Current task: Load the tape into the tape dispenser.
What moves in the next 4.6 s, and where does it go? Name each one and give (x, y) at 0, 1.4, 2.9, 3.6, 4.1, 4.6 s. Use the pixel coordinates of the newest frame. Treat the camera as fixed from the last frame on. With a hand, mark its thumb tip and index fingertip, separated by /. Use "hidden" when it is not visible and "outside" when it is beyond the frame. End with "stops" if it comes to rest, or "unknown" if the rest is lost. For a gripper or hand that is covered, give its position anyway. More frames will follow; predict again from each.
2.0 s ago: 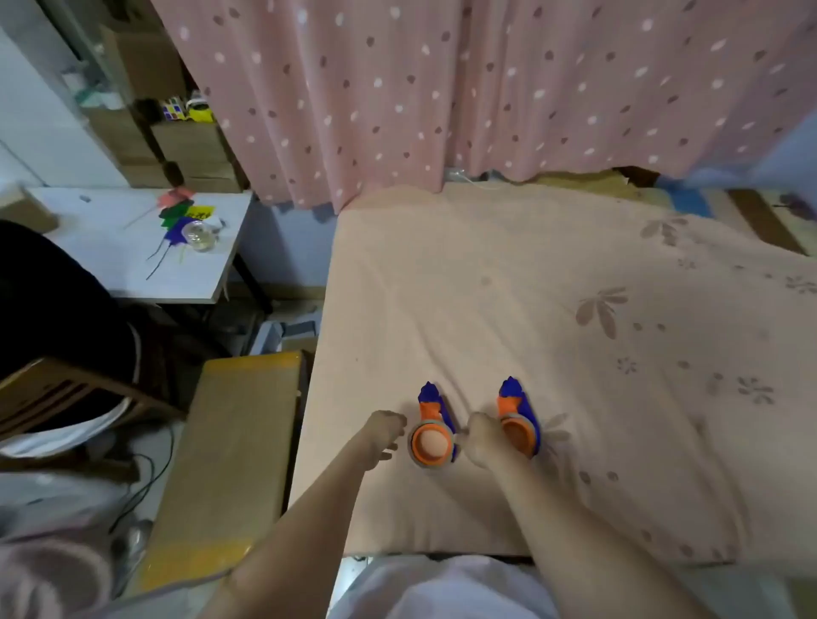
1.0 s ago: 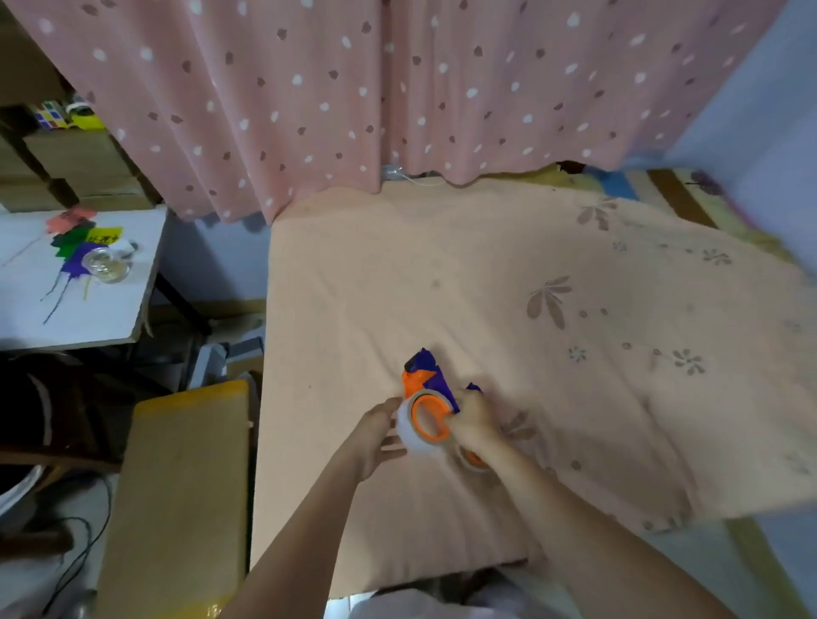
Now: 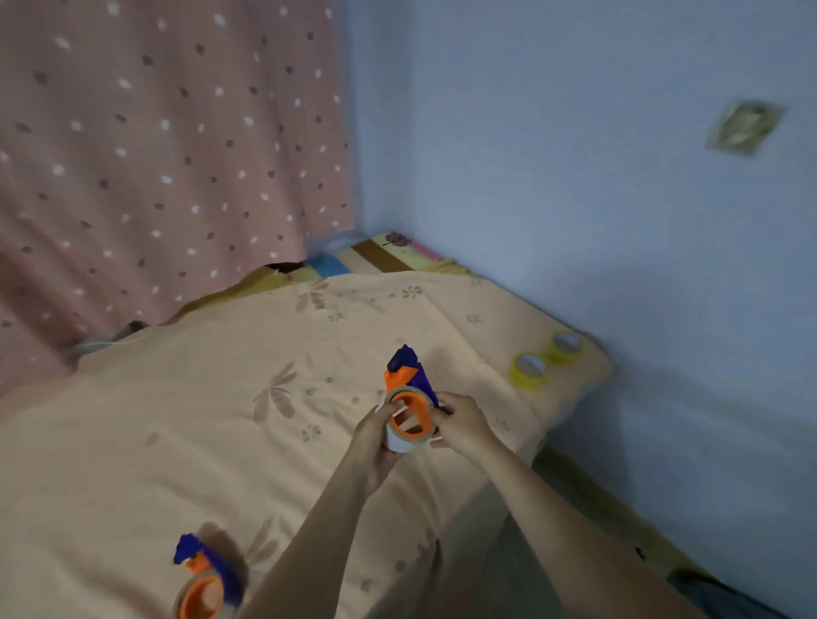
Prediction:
blue and orange tape dispenser: (411, 391) (499, 299) (456, 316) (453, 332) (467, 343) (464, 354)
white tape roll with green core: (408, 420) (503, 313) (504, 310) (501, 330) stops
left hand: (403, 406)/(413, 402) (506, 300)/(504, 300) (449, 314)/(447, 321) (451, 328)/(442, 340) (467, 338)/(455, 348) (465, 350)/(450, 359)
right hand: (421, 406)/(416, 409) (519, 303)/(514, 310) (502, 327)/(496, 303) (495, 342)/(495, 319) (521, 361)/(521, 344) (527, 381)/(520, 349)

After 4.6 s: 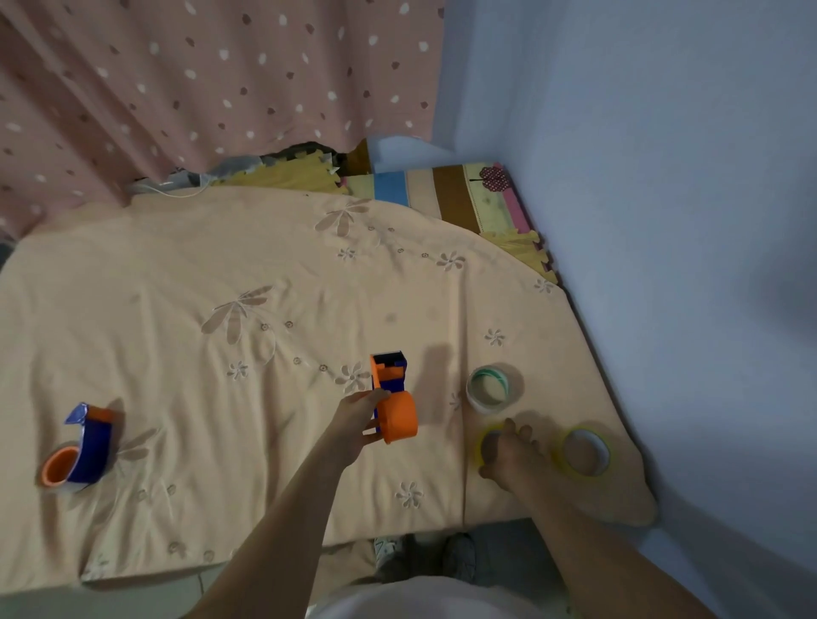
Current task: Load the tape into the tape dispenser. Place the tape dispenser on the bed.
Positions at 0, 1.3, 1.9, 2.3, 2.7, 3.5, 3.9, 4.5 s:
blue and orange tape dispenser: (392, 397) (430, 315) (393, 305) (284, 310) (185, 373) outside outside outside
yellow tape roll: (495, 449) (429, 355) (377, 336) (275, 350) (166, 417) outside outside outside
left hand: (390, 395)/(381, 388) (394, 326)/(423, 327) (381, 347)/(388, 320) (272, 360)/(280, 330) (138, 415)/(160, 401) outside outside outside
right hand: (476, 469)/(510, 419) (423, 382)/(438, 316) (437, 299)/(449, 280) (295, 339)/(287, 340) (188, 396)/(183, 401) outside outside outside

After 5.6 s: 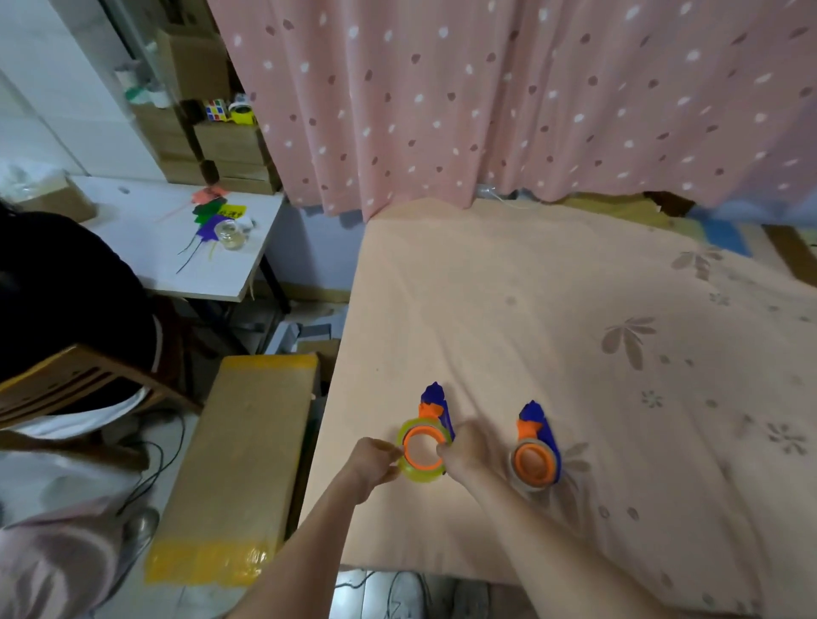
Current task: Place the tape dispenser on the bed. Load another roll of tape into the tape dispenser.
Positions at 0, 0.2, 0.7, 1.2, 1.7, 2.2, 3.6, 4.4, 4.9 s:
blue and orange tape dispenser: (536, 443) (536, 443) (536, 443) (534, 442) (563, 428) (729, 449) outside outside outside
white tape roll: (534, 465) (534, 465) (534, 465) (531, 466) (562, 452) (711, 471) outside outside outside
left hand: (401, 455)/(401, 460) (399, 453)/(404, 455) (386, 453)/(391, 458) (515, 449)/(504, 439) (552, 427)/(551, 429) (740, 451)/(718, 452) outside outside outside
right hand: (447, 446)/(449, 449) (447, 445)/(441, 425) (442, 443)/(442, 445) (549, 444)/(570, 431) (589, 440)/(578, 443) (745, 494)/(740, 487) outside outside outside

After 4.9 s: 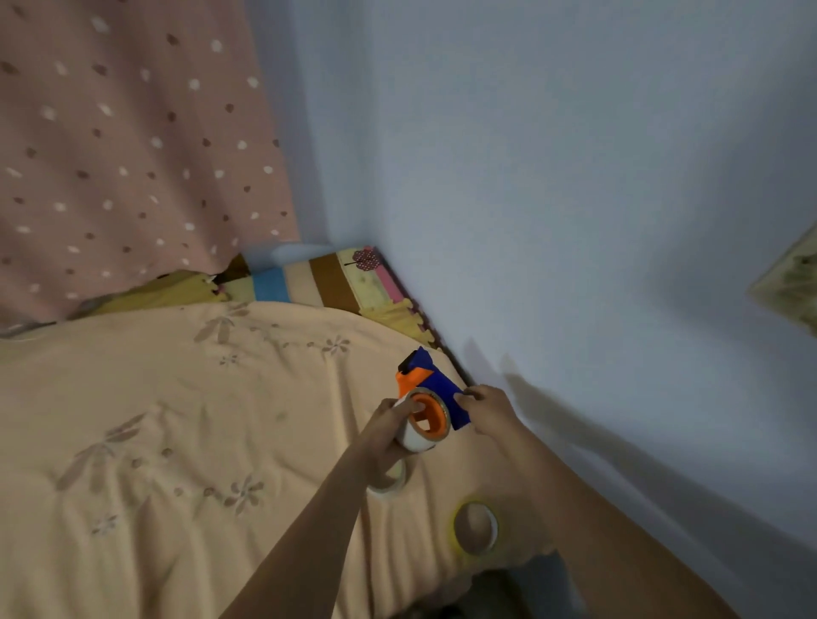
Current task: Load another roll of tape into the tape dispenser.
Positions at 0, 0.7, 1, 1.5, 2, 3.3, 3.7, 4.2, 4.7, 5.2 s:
blue and orange tape dispenser: (428, 393) (410, 385) (390, 395) (354, 416) (357, 421) (345, 390) (308, 385) (285, 386) (276, 392) (223, 435)
white tape roll: (421, 420) (412, 420) (407, 417) (449, 434) (448, 458) (458, 457) stops
yellow tape roll: (475, 527) (475, 527) (475, 527) (475, 527) (475, 527) (378, 398) (326, 404) (288, 417) (268, 422) (211, 471)
left hand: (429, 406)/(419, 404) (401, 407)/(413, 403) (378, 398)/(391, 403) (355, 419)/(345, 417) (362, 431)/(351, 421) (335, 401)/(344, 388) (287, 392)/(300, 378) (260, 397)/(274, 379) (291, 438)/(276, 392) (217, 496)/(231, 451)
right hand: (457, 393)/(462, 396) (401, 434)/(407, 394) (399, 429)/(401, 387) (430, 452)/(451, 406) (428, 469)/(456, 425) (371, 414)/(385, 372) (314, 423)/(329, 371) (271, 416)/(292, 377) (256, 404)/(287, 396) (231, 456)/(232, 466)

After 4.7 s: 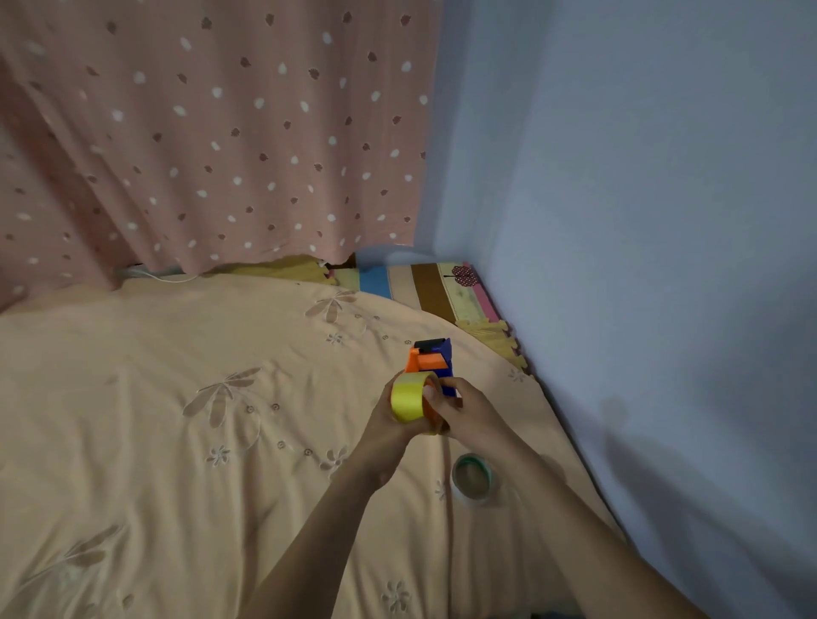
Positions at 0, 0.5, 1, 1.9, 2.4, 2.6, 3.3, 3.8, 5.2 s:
blue and orange tape dispenser: (430, 375) (388, 401) (227, 482) (12, 574) (61, 515) (73, 511) (75, 510) (53, 507) outside
yellow tape roll: (416, 401) (372, 431) (208, 523) outside (40, 566) (51, 557) (53, 556) (30, 553) outside
left hand: (443, 419)/(425, 376) (388, 452)/(393, 417) (201, 515)/(211, 502) outside (13, 575)/(41, 567) (21, 567)/(46, 559) (26, 566)/(47, 561) outside/(11, 563) outside
right hand: (422, 381)/(431, 382) (386, 422)/(384, 431) (237, 503)/(231, 514) (42, 591)/(33, 596) (85, 529)/(92, 531) (91, 525)/(101, 524) (93, 524)/(102, 520) (81, 523)/(85, 522) outside

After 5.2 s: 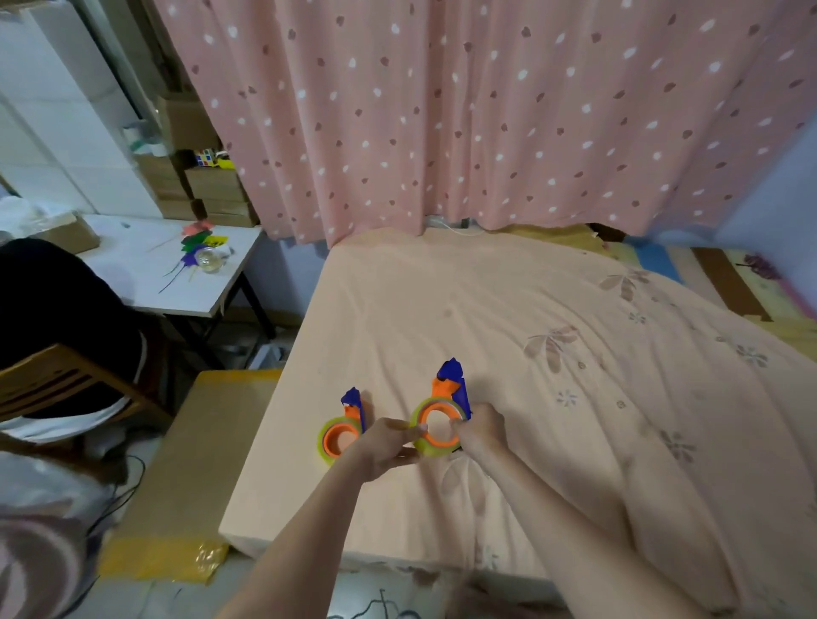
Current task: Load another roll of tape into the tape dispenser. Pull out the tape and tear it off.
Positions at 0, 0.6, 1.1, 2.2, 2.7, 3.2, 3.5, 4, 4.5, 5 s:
blue and orange tape dispenser: (446, 402) (440, 364) (426, 344) (424, 344) (427, 342) (435, 337) (441, 336) (447, 345) (439, 342) (437, 343)
yellow tape roll: (437, 426) (436, 391) (419, 369) (422, 371) (428, 369) (430, 365) (437, 365) (441, 373) (428, 369) (424, 369)
left hand: (428, 426)/(428, 437) (433, 389)/(422, 372) (435, 377)/(420, 346) (435, 369)/(419, 342) (439, 360)/(424, 331) (447, 354)/(436, 328) (451, 364)/(439, 326) (455, 386)/(442, 331) (434, 388)/(439, 332) (422, 392)/(442, 337)
right hand: (457, 423)/(457, 424) (445, 388)/(438, 381) (438, 356)/(435, 342) (422, 356)/(425, 338) (433, 334)/(428, 338) (459, 303)/(448, 307) (474, 291)/(462, 294) (470, 281)/(457, 285) (466, 277)/(463, 275) (473, 274)/(470, 271)

